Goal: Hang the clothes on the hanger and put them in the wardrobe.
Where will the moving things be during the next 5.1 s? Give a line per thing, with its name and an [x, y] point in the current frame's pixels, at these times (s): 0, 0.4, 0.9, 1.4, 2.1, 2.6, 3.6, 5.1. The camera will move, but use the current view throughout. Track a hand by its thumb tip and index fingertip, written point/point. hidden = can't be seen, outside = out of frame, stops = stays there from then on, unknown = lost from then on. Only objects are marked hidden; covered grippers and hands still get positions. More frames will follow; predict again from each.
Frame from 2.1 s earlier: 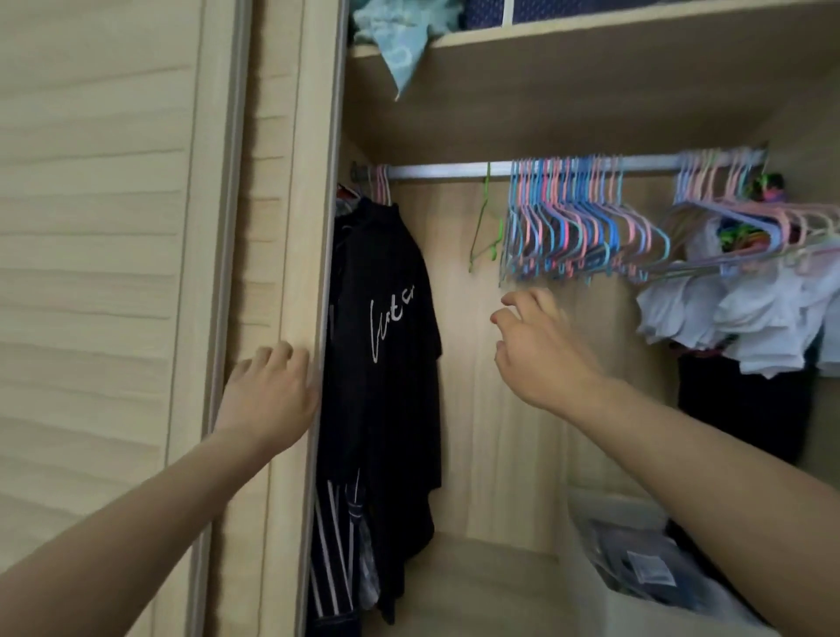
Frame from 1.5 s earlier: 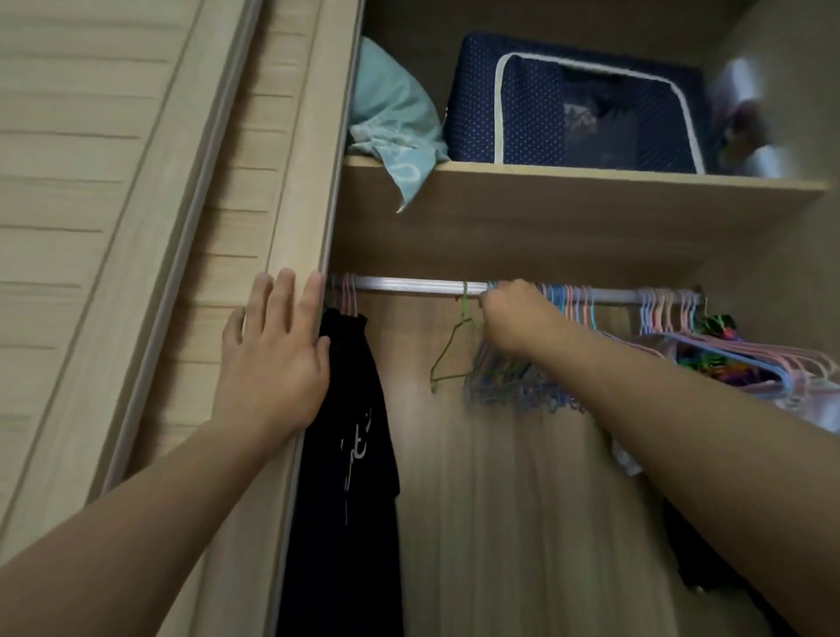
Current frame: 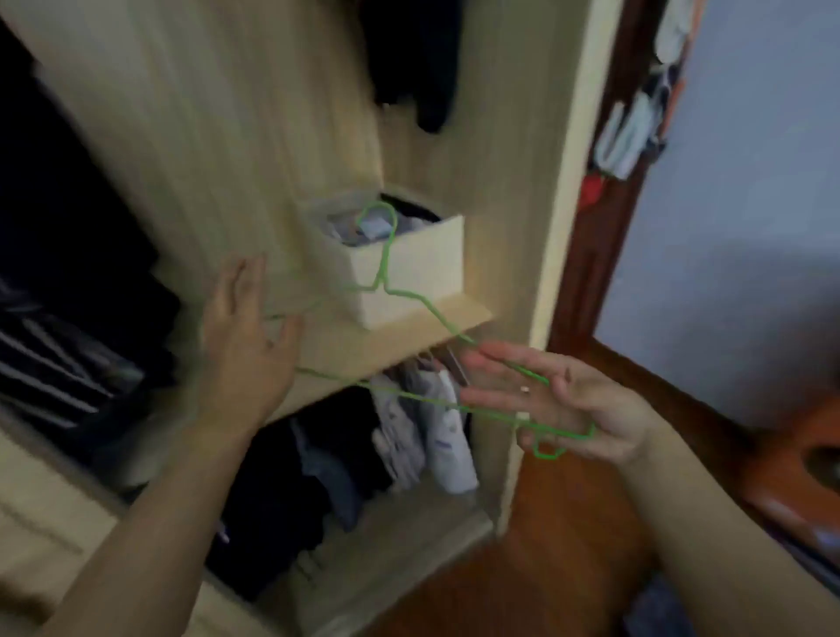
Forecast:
green wire hanger: [387, 322] outside outside hidden outside outside outside hidden
left hand: [294, 315]/[260, 266] [718, 601]/[702, 620] outside outside outside outside outside unknown
right hand: [513, 385]/[471, 349] outside outside unknown

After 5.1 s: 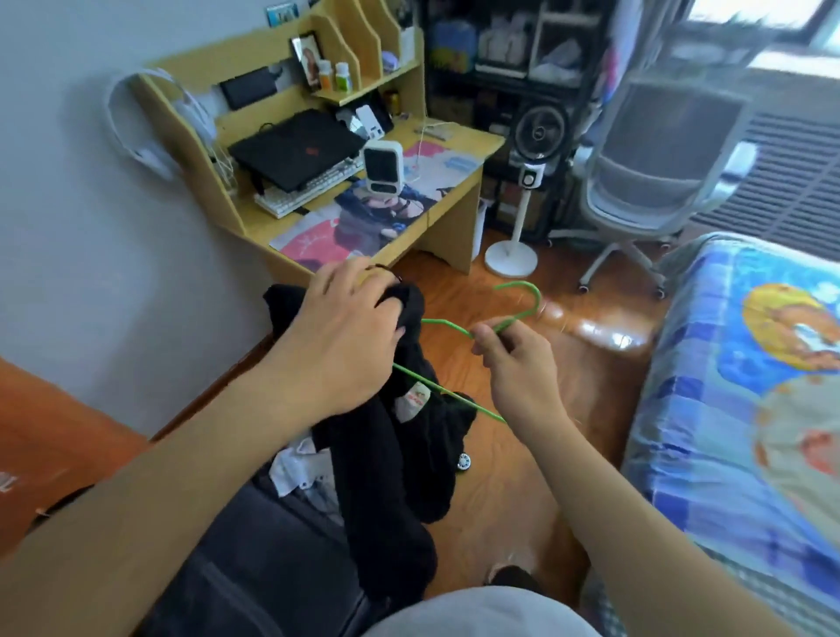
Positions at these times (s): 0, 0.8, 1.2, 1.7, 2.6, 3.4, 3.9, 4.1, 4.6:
green wire hanger: [459, 352] [446, 364] [381, 357] [367, 294] [300, 342] [332, 391] [308, 363] [325, 374] [327, 351]
black and grey zip jacket: [383, 427] [353, 448] [280, 449] [236, 400] [241, 431] [260, 485] [254, 507] [298, 511] [316, 488]
left hand: [393, 326]/[381, 325] [325, 331]/[335, 324] [249, 330]/[247, 322] [207, 254]/[197, 240] [139, 335]/[149, 324] [201, 390]/[252, 378] [191, 385]/[201, 377] [207, 407]/[202, 412] [199, 420]/[178, 410]
right hand: [479, 325]/[472, 339] [470, 549]/[466, 488] [453, 485]/[442, 469] [349, 484]/[387, 416] [511, 393]/[505, 360] [533, 365]/[527, 356] [460, 436]/[455, 452] [516, 430]/[515, 452] [545, 413]/[546, 443]

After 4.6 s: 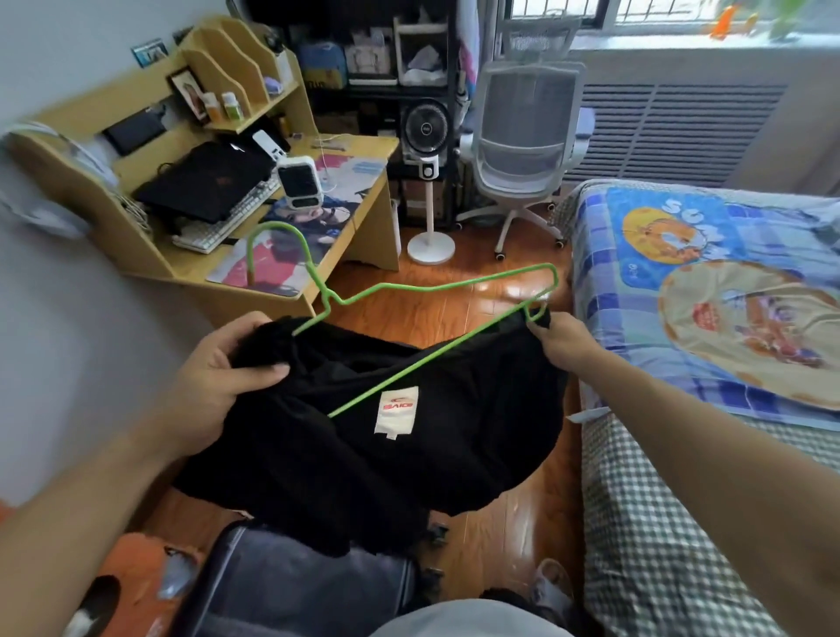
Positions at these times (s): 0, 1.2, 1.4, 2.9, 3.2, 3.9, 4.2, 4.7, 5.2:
green wire hanger: [336, 328] [672, 320] outside outside stops
black and grey zip jacket: [374, 433] [649, 415] outside outside outside outside [837, 513] outside outside
left hand: [289, 371]/[276, 358] [682, 277]/[696, 262] outside [671, 410]/[670, 405] [692, 450]/[692, 444] [673, 507]/[663, 514] [690, 494]/[688, 507] [719, 455]/[716, 461] [723, 457]/[715, 458]
right hand: [528, 320]/[538, 339] [819, 361]/[802, 355] outside [750, 574]/[764, 580] [662, 477]/[702, 504] [808, 628]/[819, 636] [685, 517]/[695, 518] [702, 487]/[722, 486] [708, 481]/[725, 487]

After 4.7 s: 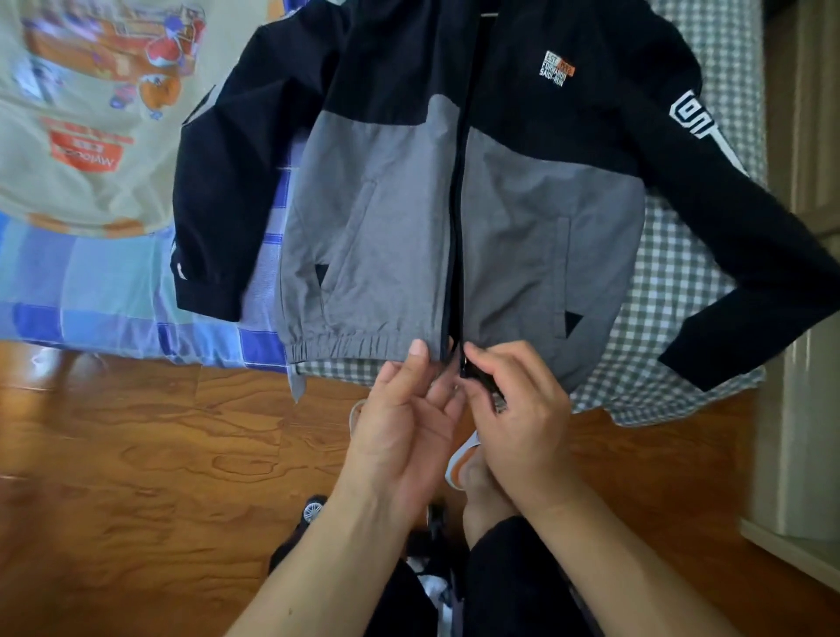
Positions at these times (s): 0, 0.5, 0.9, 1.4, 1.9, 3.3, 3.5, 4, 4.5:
black and grey zip jacket: [466, 158] [456, 155] [450, 157] [451, 159] [458, 163] [443, 162] [447, 161] [448, 151] [468, 136]
left hand: [430, 346]/[432, 340] [436, 342]/[431, 345] [429, 331]/[420, 349] [432, 328]/[435, 341] [445, 334]/[437, 351] [407, 365]/[407, 387] [408, 372]/[406, 396] [440, 247]/[424, 265] [472, 151]/[438, 171]
right hand: [473, 370]/[475, 345] [466, 361]/[480, 344] [464, 351]/[465, 348] [473, 359]/[470, 371] [475, 357]/[471, 366] [416, 361]/[418, 364] [455, 241]/[453, 240] [441, 219]/[445, 222] [475, 55]/[481, 63]

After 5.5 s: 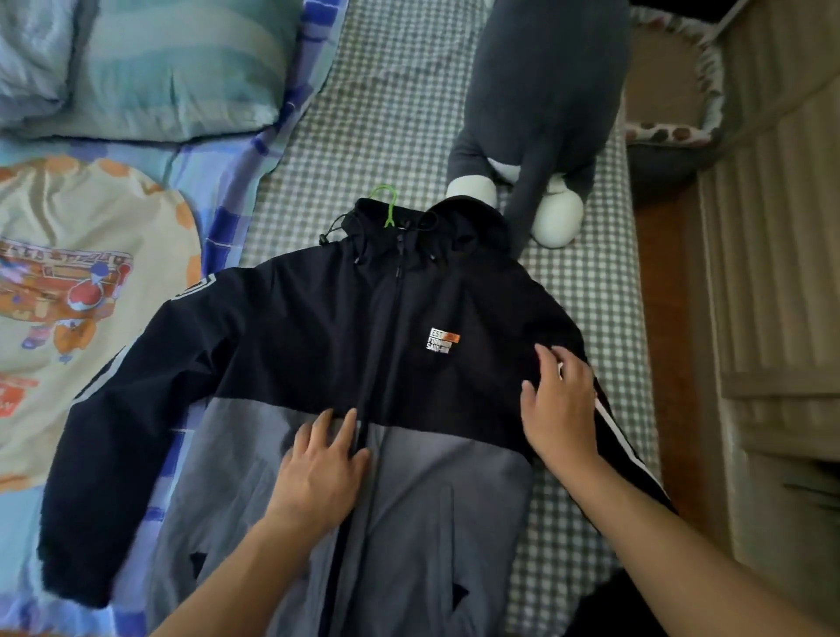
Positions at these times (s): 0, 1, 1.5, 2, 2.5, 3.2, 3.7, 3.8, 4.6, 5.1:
black and grey zip jacket: [367, 427] [381, 423] [372, 416] outside hidden hidden hidden hidden hidden hidden
left hand: [365, 448]/[349, 407] [250, 393]/[263, 353] [208, 381]/[227, 354] unknown
right hand: [527, 387]/[545, 352] [405, 228]/[398, 222] [397, 207]/[403, 232] unknown

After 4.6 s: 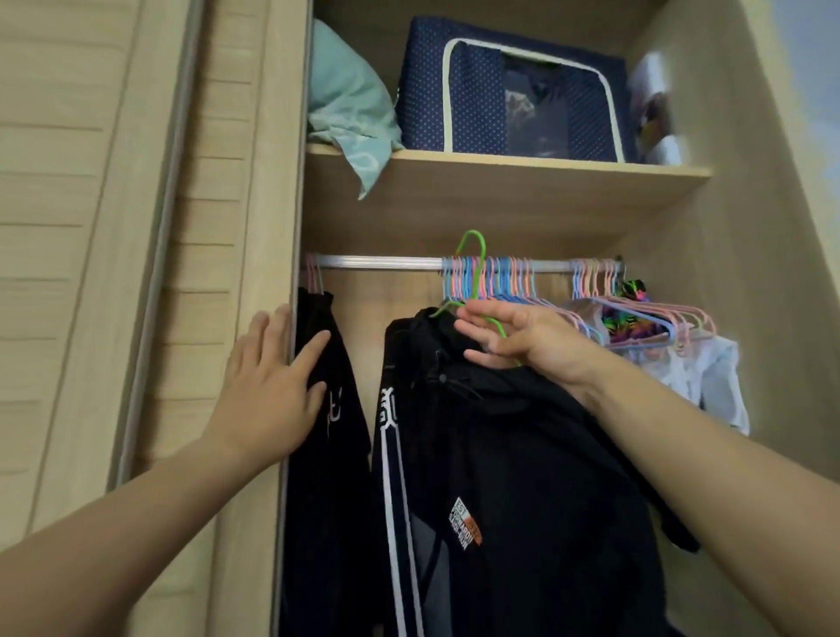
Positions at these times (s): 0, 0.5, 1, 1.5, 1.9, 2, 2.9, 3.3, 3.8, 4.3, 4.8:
green wire hanger: [471, 302] [400, 256] [443, 337] [386, 282] [401, 277] [397, 281] [361, 298] [337, 294] stops
black and grey zip jacket: [518, 493] [414, 402] [459, 462] [411, 417] [413, 401] [414, 399] [396, 417] [348, 422] stops
bunch of pink and blue hangers: [512, 299] [512, 299] [512, 299] [512, 299] [512, 299] [512, 299] [512, 299] [512, 299] [502, 319] [541, 318] [562, 316]
left hand: [317, 389]/[315, 332] [299, 300]/[303, 250] [299, 297]/[307, 261] [295, 302]/[306, 261] [297, 300]/[305, 265] [297, 298]/[307, 267] [298, 298]/[307, 273] [294, 303]/[303, 276] [325, 297]/[321, 275] [327, 317]/[316, 296] [336, 316]/[328, 302]
right hand: [497, 360]/[471, 311] [395, 285]/[396, 260] [452, 363]/[445, 353] [402, 311]/[393, 288] [418, 304]/[412, 281] [414, 304]/[408, 284] [387, 324]/[392, 319] [448, 301]/[453, 293] [489, 317]/[484, 306] [534, 310]/[530, 301] [546, 304]/[545, 301]

